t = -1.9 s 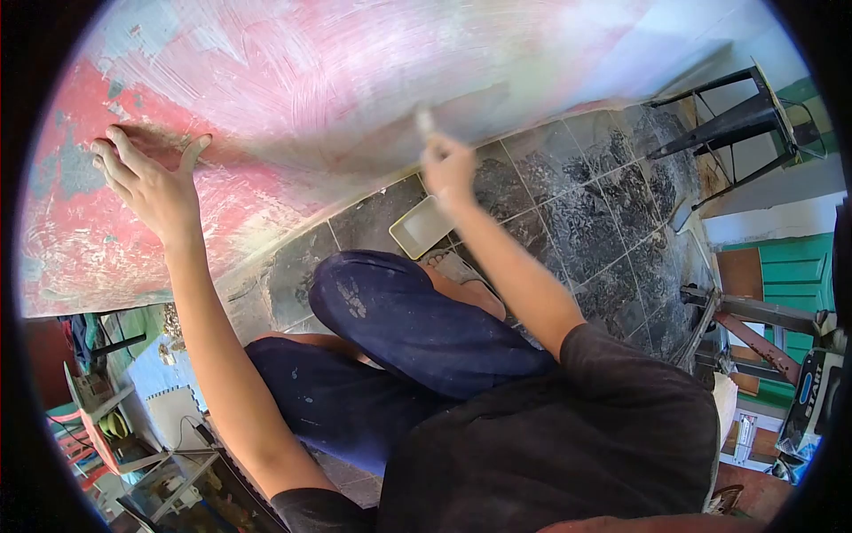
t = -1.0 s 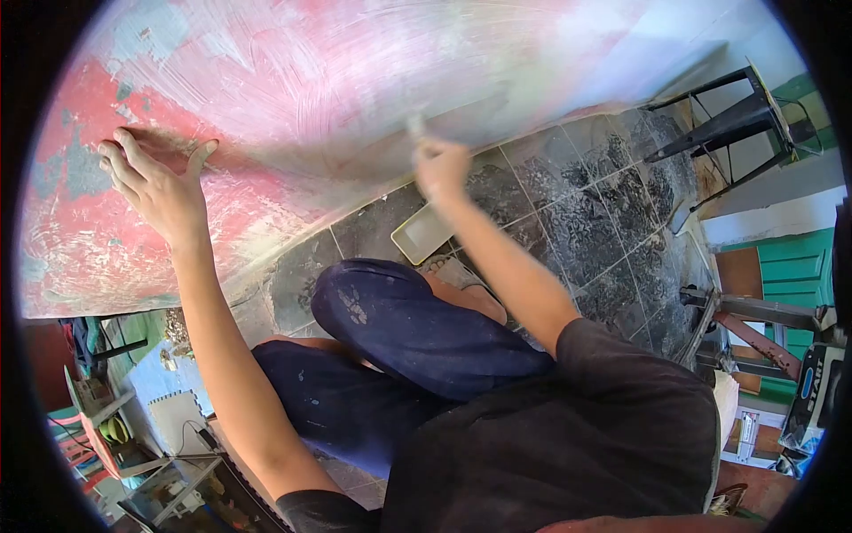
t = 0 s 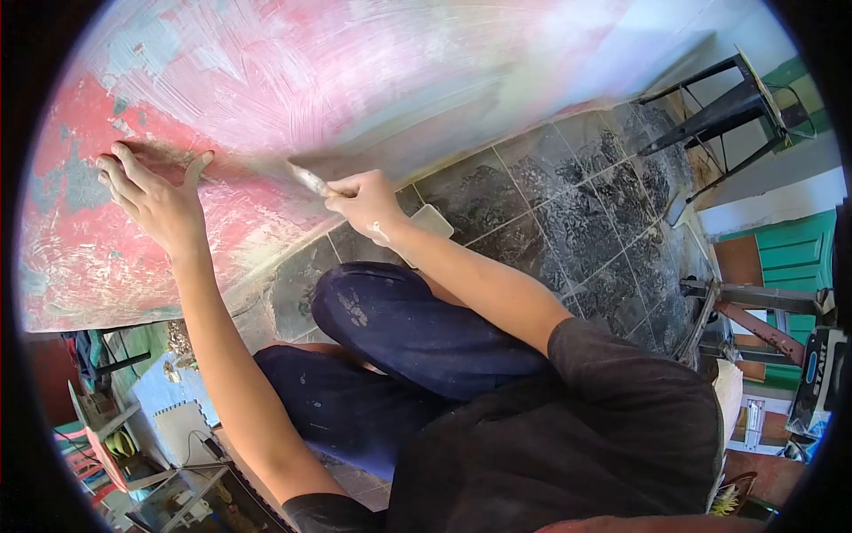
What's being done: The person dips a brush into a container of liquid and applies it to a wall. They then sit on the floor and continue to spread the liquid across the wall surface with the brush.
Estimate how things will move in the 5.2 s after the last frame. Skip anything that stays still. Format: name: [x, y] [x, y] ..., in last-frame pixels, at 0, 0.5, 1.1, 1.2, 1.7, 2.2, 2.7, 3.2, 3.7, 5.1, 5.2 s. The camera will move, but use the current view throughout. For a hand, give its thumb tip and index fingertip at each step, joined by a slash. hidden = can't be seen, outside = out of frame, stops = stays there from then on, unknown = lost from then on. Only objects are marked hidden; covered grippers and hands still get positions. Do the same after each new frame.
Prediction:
paint brush: [314, 183] [556, 67] [388, 127] [459, 97] [394, 149] [500, 108] [304, 215] [545, 77] [293, 189] [557, 51] [509, 55]
right hand: [335, 195]/[334, 183] [541, 78]/[542, 72] [398, 146]/[396, 137] [467, 115]/[467, 107] [398, 166]/[393, 167] [502, 119]/[504, 113] [309, 221]/[304, 217] [530, 89]/[531, 83] [316, 202]/[311, 202] [548, 57]/[552, 67] [504, 62]/[513, 78]

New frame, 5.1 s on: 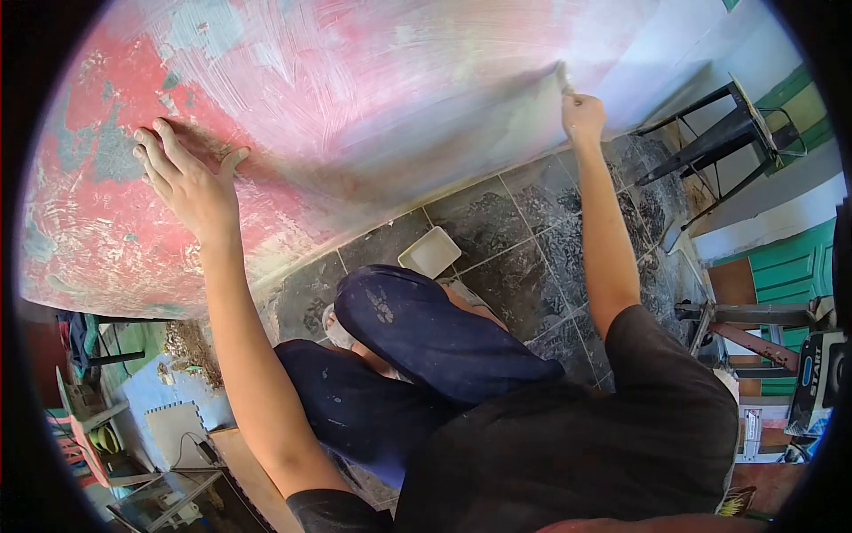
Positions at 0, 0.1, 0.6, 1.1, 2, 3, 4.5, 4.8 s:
paint brush: [566, 85] [524, 88] [472, 98] [496, 101] [462, 134] [347, 192] [546, 78] [328, 166]
right hand: [558, 91]/[561, 100] [520, 95]/[526, 109] [476, 109]/[481, 109] [493, 115]/[492, 120] [459, 145]/[461, 160] [368, 204]/[368, 208] [538, 81]/[548, 102] [347, 174]/[351, 180]

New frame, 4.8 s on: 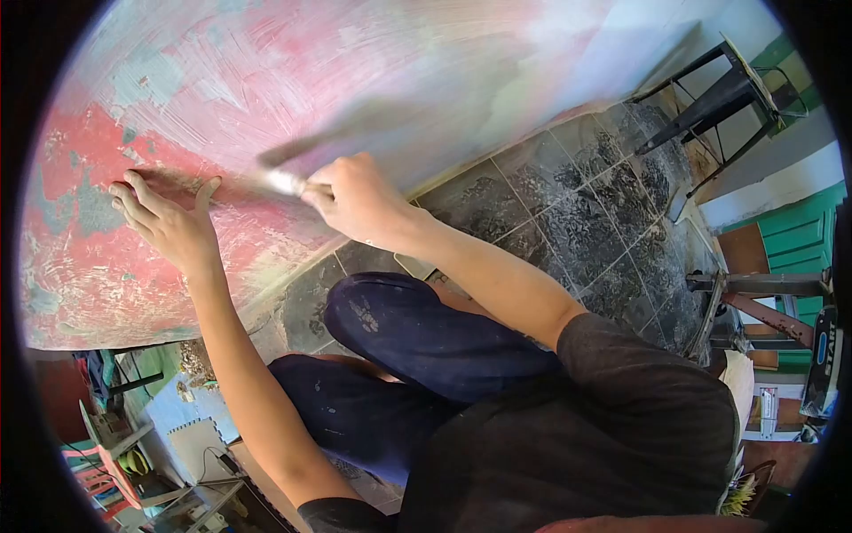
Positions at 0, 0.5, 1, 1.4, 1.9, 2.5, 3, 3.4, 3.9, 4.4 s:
paint brush: [293, 185] [553, 59] [337, 180] [451, 193] [424, 252] [438, 240] [456, 235] stops
right hand: [313, 190]/[318, 195] [547, 66]/[554, 70] [357, 196]/[357, 204] [456, 200]/[468, 197] [426, 253]/[432, 245] [440, 233]/[446, 227] [459, 235]/[475, 224] [465, 230]/[477, 224] [463, 227]/[476, 224] [458, 231]/[472, 222]

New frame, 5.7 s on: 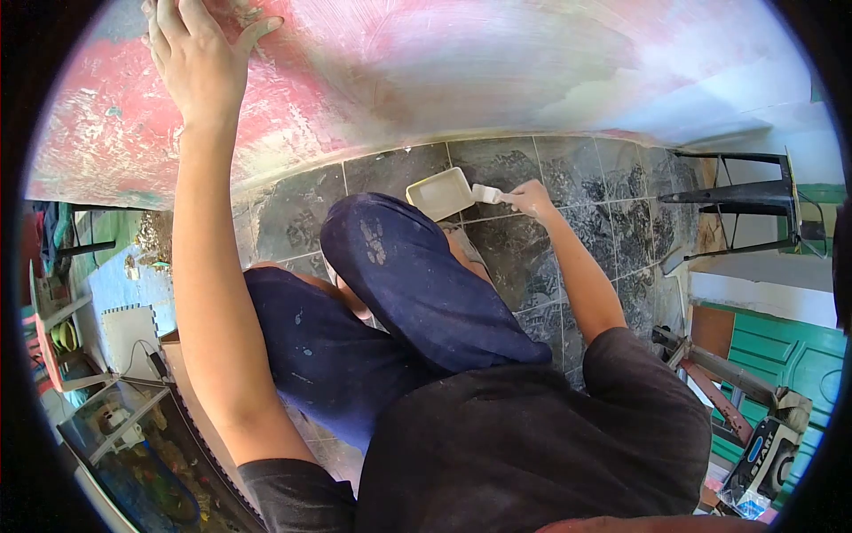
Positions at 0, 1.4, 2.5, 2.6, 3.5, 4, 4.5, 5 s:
paint brush: [493, 196] [660, 54] [671, 69] [664, 61] [686, 66] outside [711, 74] outside
right hand: [502, 197]/[508, 202] [657, 58]/[659, 73] [672, 72]/[666, 82] [661, 62]/[656, 74] [688, 66]/[685, 86] outside/[417, 20] [708, 72]/[708, 93] [429, 14]/[432, 38]

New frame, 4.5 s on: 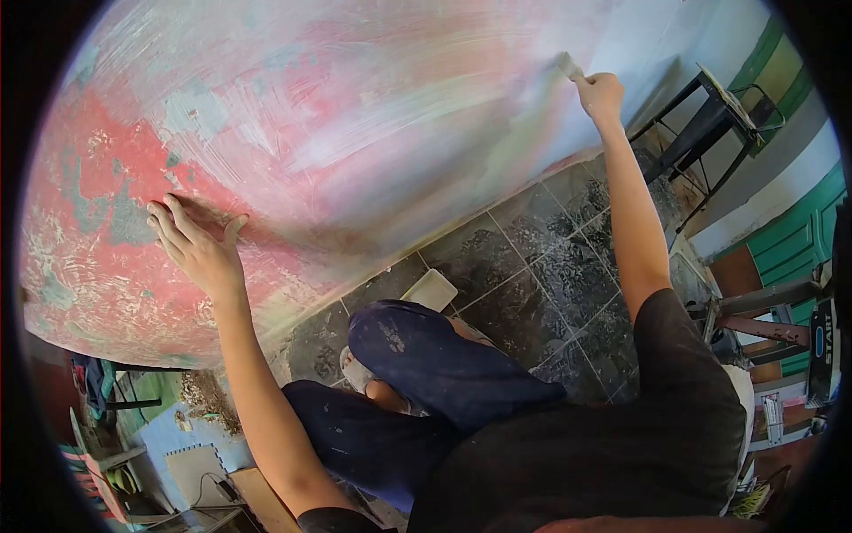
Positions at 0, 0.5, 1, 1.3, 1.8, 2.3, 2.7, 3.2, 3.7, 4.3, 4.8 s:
paint brush: [574, 72] [313, 171] [557, 93] [450, 124] [376, 151] [506, 83] [276, 187] [580, 66] [298, 176] [496, 100] [451, 133]
right hand: [569, 73]/[581, 90] [329, 193]/[340, 205] [556, 94]/[569, 107] [450, 117]/[459, 149] [390, 154]/[403, 177] [505, 82]/[519, 99] [294, 199]/[318, 210] [577, 68]/[591, 82] [333, 191]/[325, 193] [491, 103]/[499, 123] [464, 142]/[470, 159]

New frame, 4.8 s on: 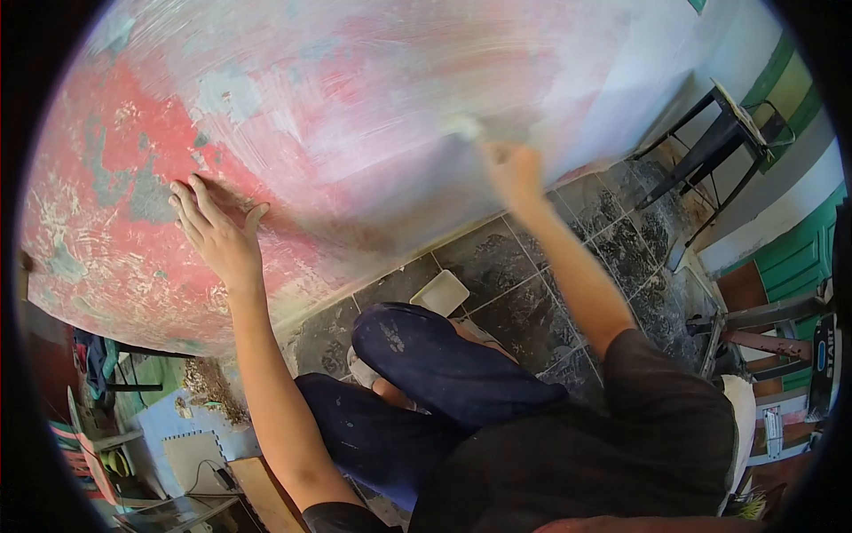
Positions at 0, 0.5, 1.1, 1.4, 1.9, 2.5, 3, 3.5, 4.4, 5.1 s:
paint brush: [474, 135] [400, 148] [584, 98] [398, 175] [521, 150] [457, 294] [449, 296] stops
left hand: [263, 203]/[192, 174] [265, 202]/[194, 172] [256, 202]/[190, 174] [258, 200]/[194, 172] [256, 200]/[195, 170] [245, 229]/[176, 208] [232, 249]/[172, 232] [226, 281]/[177, 272] [278, 347]/[254, 338] [278, 334]/[258, 329]
right hand: [487, 144]/[491, 161] [402, 166]/[410, 184] [586, 100]/[595, 118] [404, 195]/[408, 203] [528, 161]/[531, 169] [458, 295]/[463, 294] [451, 297]/[459, 297] [438, 299]/[448, 303] [441, 298]/[446, 294] [436, 301]/[443, 297]

